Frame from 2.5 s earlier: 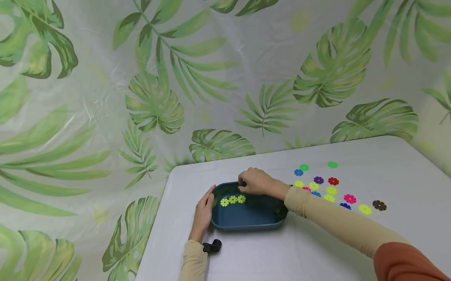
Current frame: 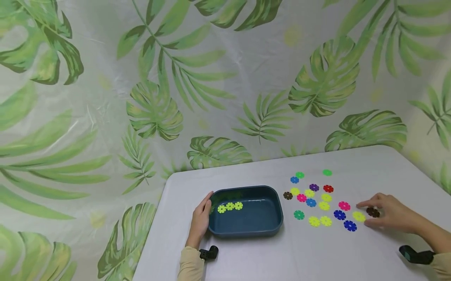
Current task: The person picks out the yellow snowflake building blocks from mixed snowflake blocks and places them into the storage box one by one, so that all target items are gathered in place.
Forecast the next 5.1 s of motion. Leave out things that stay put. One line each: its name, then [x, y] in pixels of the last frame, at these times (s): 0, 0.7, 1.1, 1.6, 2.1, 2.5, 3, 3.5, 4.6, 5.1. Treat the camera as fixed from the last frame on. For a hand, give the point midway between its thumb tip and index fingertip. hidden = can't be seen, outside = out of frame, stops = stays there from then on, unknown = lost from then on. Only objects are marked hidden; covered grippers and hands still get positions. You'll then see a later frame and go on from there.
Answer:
yellow snowflake block: [359, 216] [359, 216] [360, 217] [362, 217] [362, 217] [361, 218] [361, 218] [357, 213] [317, 192] [290, 188]
right hand: [361, 215] [360, 217] [361, 218] [364, 218] [365, 218] [366, 218] [367, 219] [364, 215] [323, 194] [297, 190]

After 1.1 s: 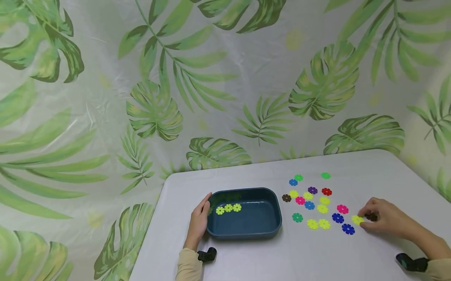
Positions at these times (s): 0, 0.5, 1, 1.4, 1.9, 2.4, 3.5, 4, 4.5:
yellow snowflake block: [358, 220] [360, 220] [360, 220] [359, 221] [358, 221] [355, 216] [316, 195] [289, 190] [272, 193]
right hand: [359, 222] [361, 221] [363, 221] [364, 221] [364, 222] [362, 218] [322, 197] [296, 192] [280, 193]

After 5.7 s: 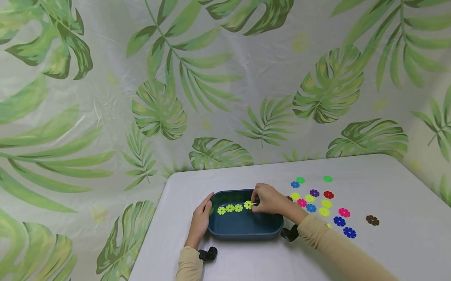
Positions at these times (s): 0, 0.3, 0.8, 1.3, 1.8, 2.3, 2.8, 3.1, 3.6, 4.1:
right hand: [255, 205] [254, 207] [256, 208] [254, 208] [255, 209] [255, 209] [255, 199] [267, 188] [306, 178] [330, 181]

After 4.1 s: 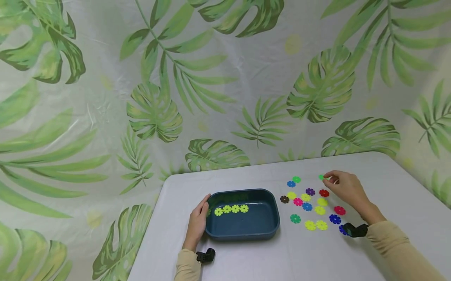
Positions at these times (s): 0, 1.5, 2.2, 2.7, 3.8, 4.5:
right hand: [325, 180] [327, 199] [325, 199] stops

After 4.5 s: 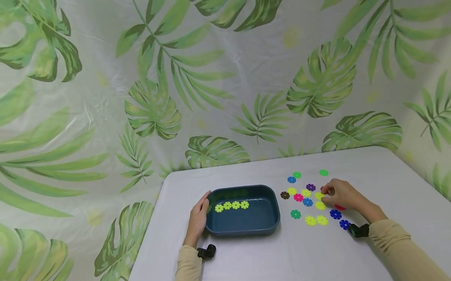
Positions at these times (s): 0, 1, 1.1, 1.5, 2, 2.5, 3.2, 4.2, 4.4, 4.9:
yellow snowflake block: [320, 196] [316, 191] [313, 189] [302, 186] [282, 186] [267, 190] [253, 199] [252, 201] stops
right hand: [323, 197] [320, 193] [317, 191] [306, 187] [288, 187] [273, 190] [259, 199] [259, 202] stops

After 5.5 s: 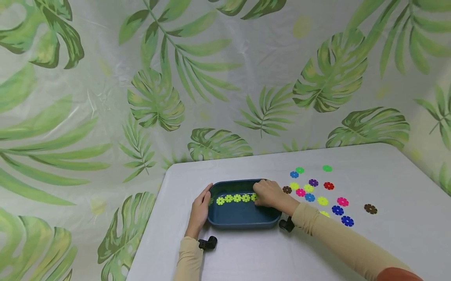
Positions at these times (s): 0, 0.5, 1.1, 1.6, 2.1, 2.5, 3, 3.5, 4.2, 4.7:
yellow snowflake block: [323, 201] [323, 201] [323, 201] [323, 201] [323, 201] [323, 201] [323, 201] [322, 201] [320, 198] [304, 189]
right hand: [260, 199] [268, 184] [317, 183] [327, 200] [326, 202] [325, 203] [326, 203] [328, 203] [327, 201] [311, 191]

